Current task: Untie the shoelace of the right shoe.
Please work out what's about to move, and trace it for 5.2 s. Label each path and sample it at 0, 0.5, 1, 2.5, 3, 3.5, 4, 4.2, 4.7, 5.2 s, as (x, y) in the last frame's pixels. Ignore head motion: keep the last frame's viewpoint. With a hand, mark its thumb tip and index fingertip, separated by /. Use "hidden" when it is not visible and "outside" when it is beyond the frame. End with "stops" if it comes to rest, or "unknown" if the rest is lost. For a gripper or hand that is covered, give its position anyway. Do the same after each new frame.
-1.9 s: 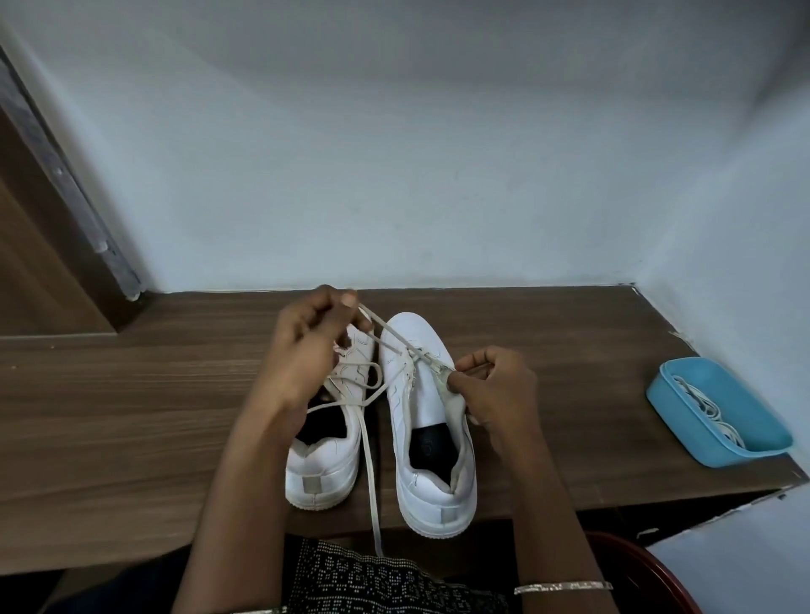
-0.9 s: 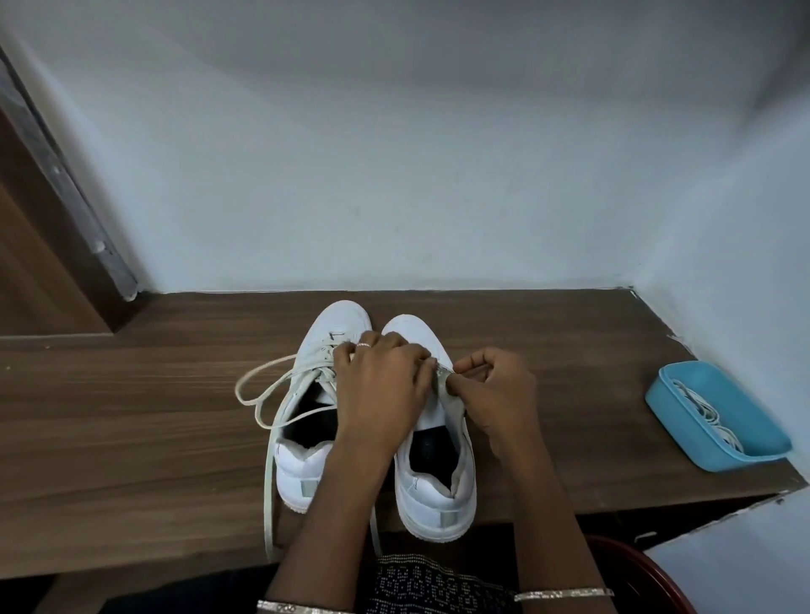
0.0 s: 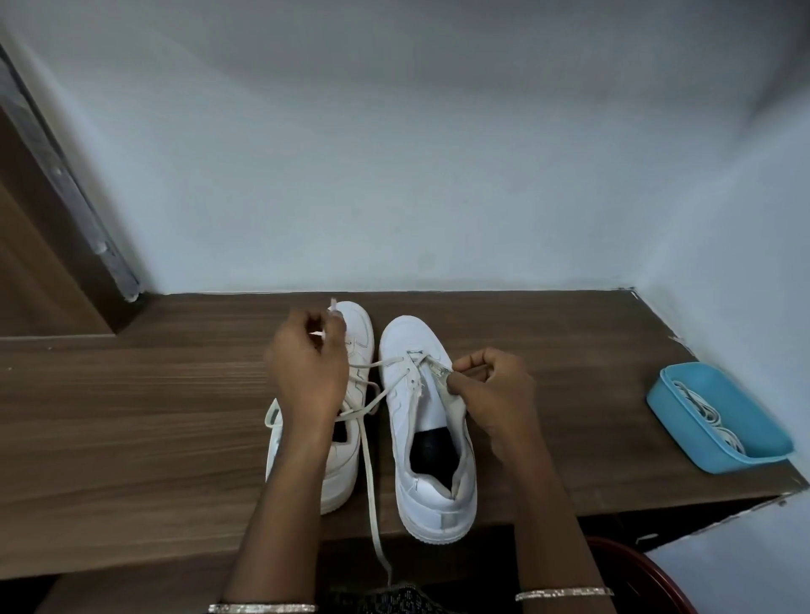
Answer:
white shoelace: (373, 367) (283, 391) (415, 360) (477, 370) (414, 366) (476, 388) (480, 391) (424, 363) (431, 347) (483, 388)
left hand: (333, 312)/(338, 321) (437, 390)/(416, 373) (401, 379)/(392, 357) (398, 377)/(399, 365) (405, 373)/(392, 356) (397, 371)/(389, 357) (401, 368)/(398, 359) (402, 363)/(400, 359) (399, 369)/(391, 361) (392, 341)/(390, 371)
right hand: (448, 380)/(456, 371) (428, 389)/(410, 352) (444, 340)/(440, 367) (499, 354)/(503, 355) (414, 372)/(409, 357) (467, 346)/(468, 343) (478, 342)/(487, 333) (418, 361)/(411, 345) (458, 344)/(456, 346) (503, 367)/(511, 354)

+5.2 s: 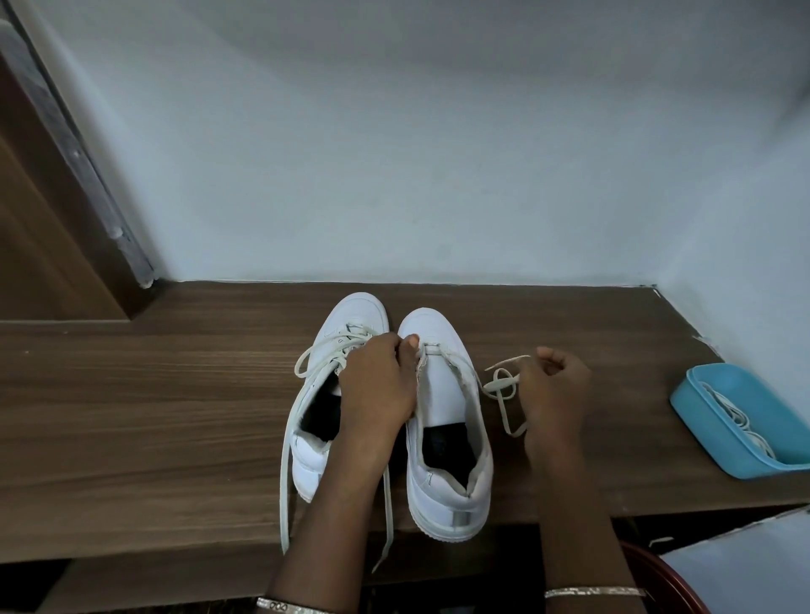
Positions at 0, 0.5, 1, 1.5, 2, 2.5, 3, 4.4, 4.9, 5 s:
white shoelace: (502, 384) (527, 393) (385, 300) (435, 352) (427, 346) (422, 347) (426, 346) (389, 323) (388, 353) (387, 334)
left hand: (411, 333)/(408, 364) (396, 355)/(393, 357) (354, 264)/(359, 267) (421, 349)/(419, 332) (402, 314)/(415, 322) (409, 328)/(404, 313) (409, 323)/(416, 331) (374, 288)/(387, 295) (378, 297)/(376, 325) (412, 325)/(401, 325)
right hand: (524, 363)/(532, 350) (443, 366)/(436, 349) (457, 365)/(450, 346) stops

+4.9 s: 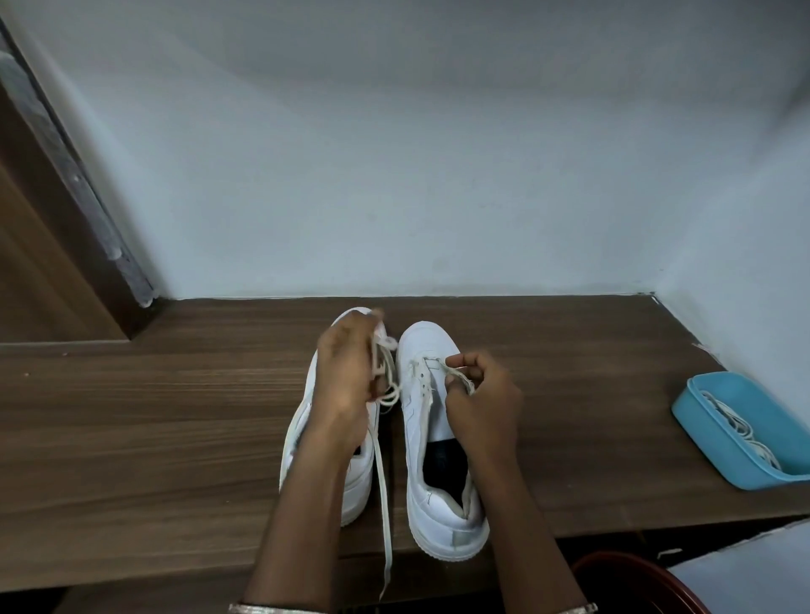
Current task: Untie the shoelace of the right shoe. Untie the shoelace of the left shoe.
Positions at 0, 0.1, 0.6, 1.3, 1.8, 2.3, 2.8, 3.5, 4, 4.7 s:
white shoelace: (386, 370) (385, 350) (416, 358) (369, 332) (436, 358) (445, 359) (457, 384) (722, 560) outside outside
left hand: (375, 314)/(373, 343) (410, 341)/(399, 341) (395, 340)/(401, 367) (339, 276)/(344, 309) (366, 292)/(371, 332) (444, 321)/(462, 335) (464, 360)/(450, 317) (576, 444)/(592, 437) (599, 455)/(612, 448) (495, 368)/(505, 362)
right hand: (454, 378)/(448, 362) (454, 378)/(448, 362) (454, 376)/(450, 362) (403, 368)/(392, 379) (544, 292)/(523, 327) (456, 303)/(429, 321) (467, 329)/(448, 342) outside/(783, 575) outside (567, 389)/(557, 384)

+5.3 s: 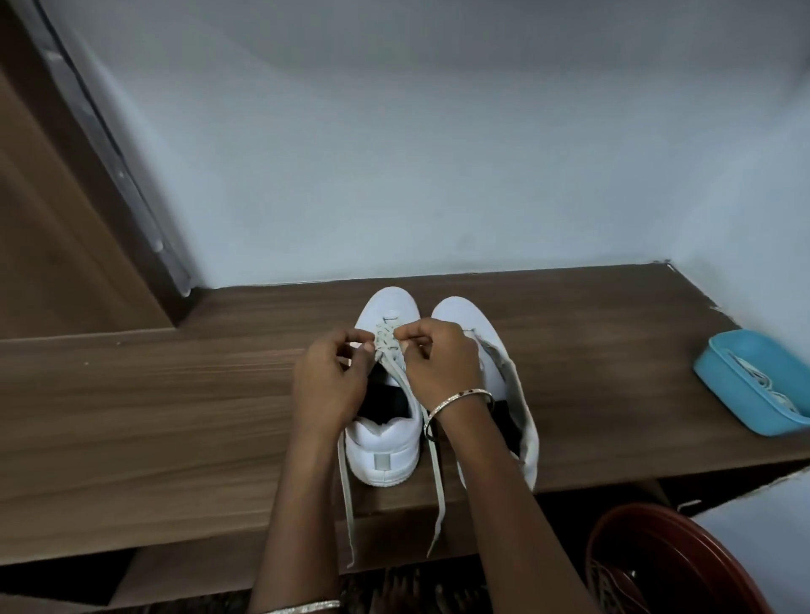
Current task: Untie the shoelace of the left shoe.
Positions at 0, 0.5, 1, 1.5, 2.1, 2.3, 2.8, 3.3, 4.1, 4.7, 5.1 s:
white shoelace: (387, 344) (387, 341) (384, 351) (383, 344) (366, 352) (380, 346) (411, 351) (385, 340) (378, 349) (373, 342) (378, 336)
left hand: (367, 343)/(376, 338) (365, 339)/(372, 343) (367, 339)/(374, 354) (332, 295)/(328, 310) (246, 350)/(235, 367) (235, 353)/(221, 361) (372, 337)/(381, 329) (326, 342)/(332, 346) (383, 366)/(368, 346) (365, 353)/(358, 352) (360, 348)/(358, 355)
right hand: (408, 344)/(391, 338) (385, 354)/(385, 357) (400, 350)/(398, 360) (402, 347)/(400, 354) (415, 312)/(410, 326) (479, 281)/(479, 303) (522, 296)/(530, 313) (384, 358)/(385, 345) (395, 347)/(380, 343) (377, 345)/(376, 347) (383, 350)/(385, 359)

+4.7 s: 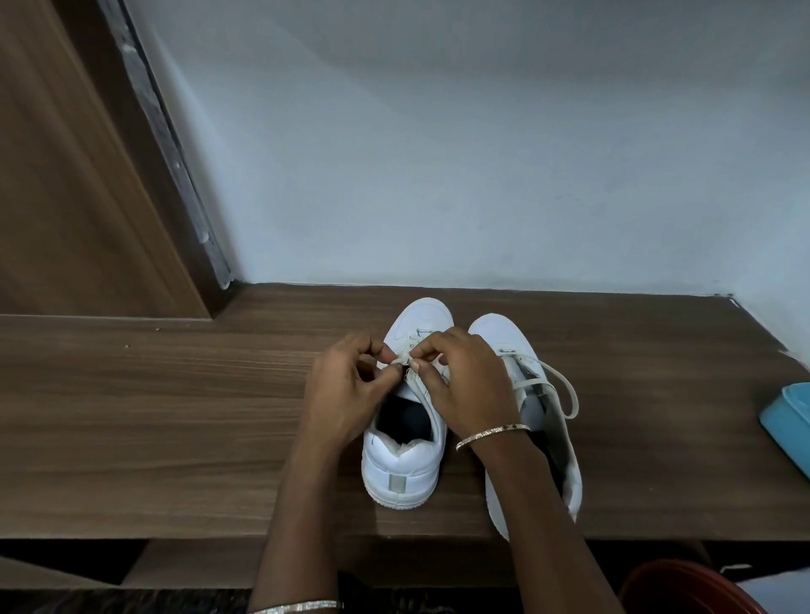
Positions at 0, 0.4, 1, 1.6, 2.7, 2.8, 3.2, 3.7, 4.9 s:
white shoelace: (408, 354) (413, 348) (425, 360) (439, 350) (438, 355) (439, 353) (418, 358) (436, 354) (414, 353)
left hand: (399, 366)/(392, 363) (395, 360)/(391, 367) (391, 359)/(388, 367) (396, 361)/(395, 367) (397, 363)/(391, 368) (396, 363)/(390, 368) (396, 366)/(392, 369) (393, 365)/(391, 368) (399, 349)/(403, 350)
right hand: (413, 358)/(411, 360) (419, 364)/(419, 373) (415, 342)/(419, 369) (493, 302)/(493, 306) (512, 329)/(511, 330) (513, 336)/(514, 334) (407, 357)/(408, 353) (505, 327)/(503, 334) (425, 378)/(438, 383)

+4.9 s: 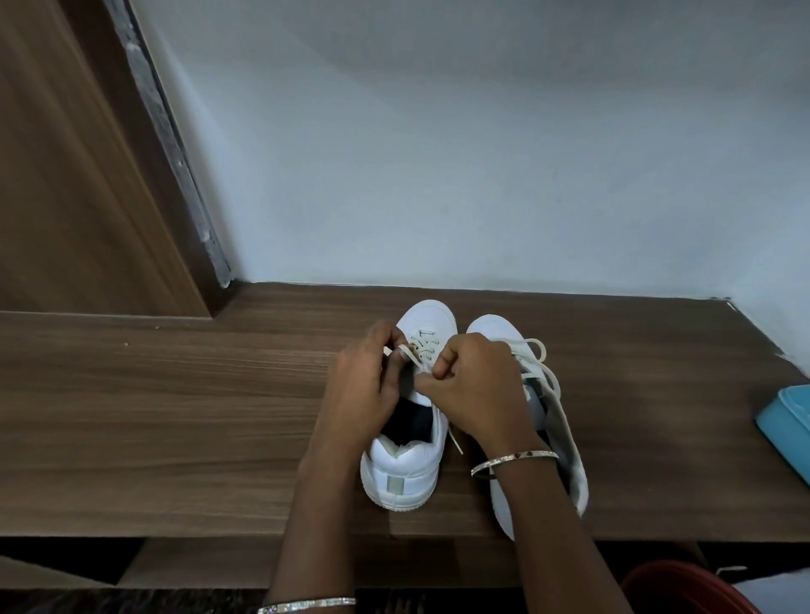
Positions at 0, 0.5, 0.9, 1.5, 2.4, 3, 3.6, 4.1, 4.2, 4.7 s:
white shoelace: (415, 353) (395, 356) (406, 362) (413, 348) (413, 353) (419, 357) (394, 351) (366, 367) (366, 367) (419, 361)
left hand: (399, 348)/(404, 349) (303, 331)/(307, 329) (309, 332)/(309, 315) (345, 308)/(352, 312) (409, 364)/(400, 369) (414, 366)/(423, 351) (328, 318)/(333, 317) (277, 388)/(315, 374) (274, 393)/(310, 375) (424, 365)/(425, 358)
right hand: (425, 378)/(438, 382) (445, 377)/(452, 388) (446, 378)/(451, 385) (447, 381)/(451, 386) (430, 363)/(427, 346) (435, 375)/(447, 366) (438, 375)/(451, 387) (438, 374)/(447, 383) (440, 374)/(448, 385) (436, 370)/(454, 388)

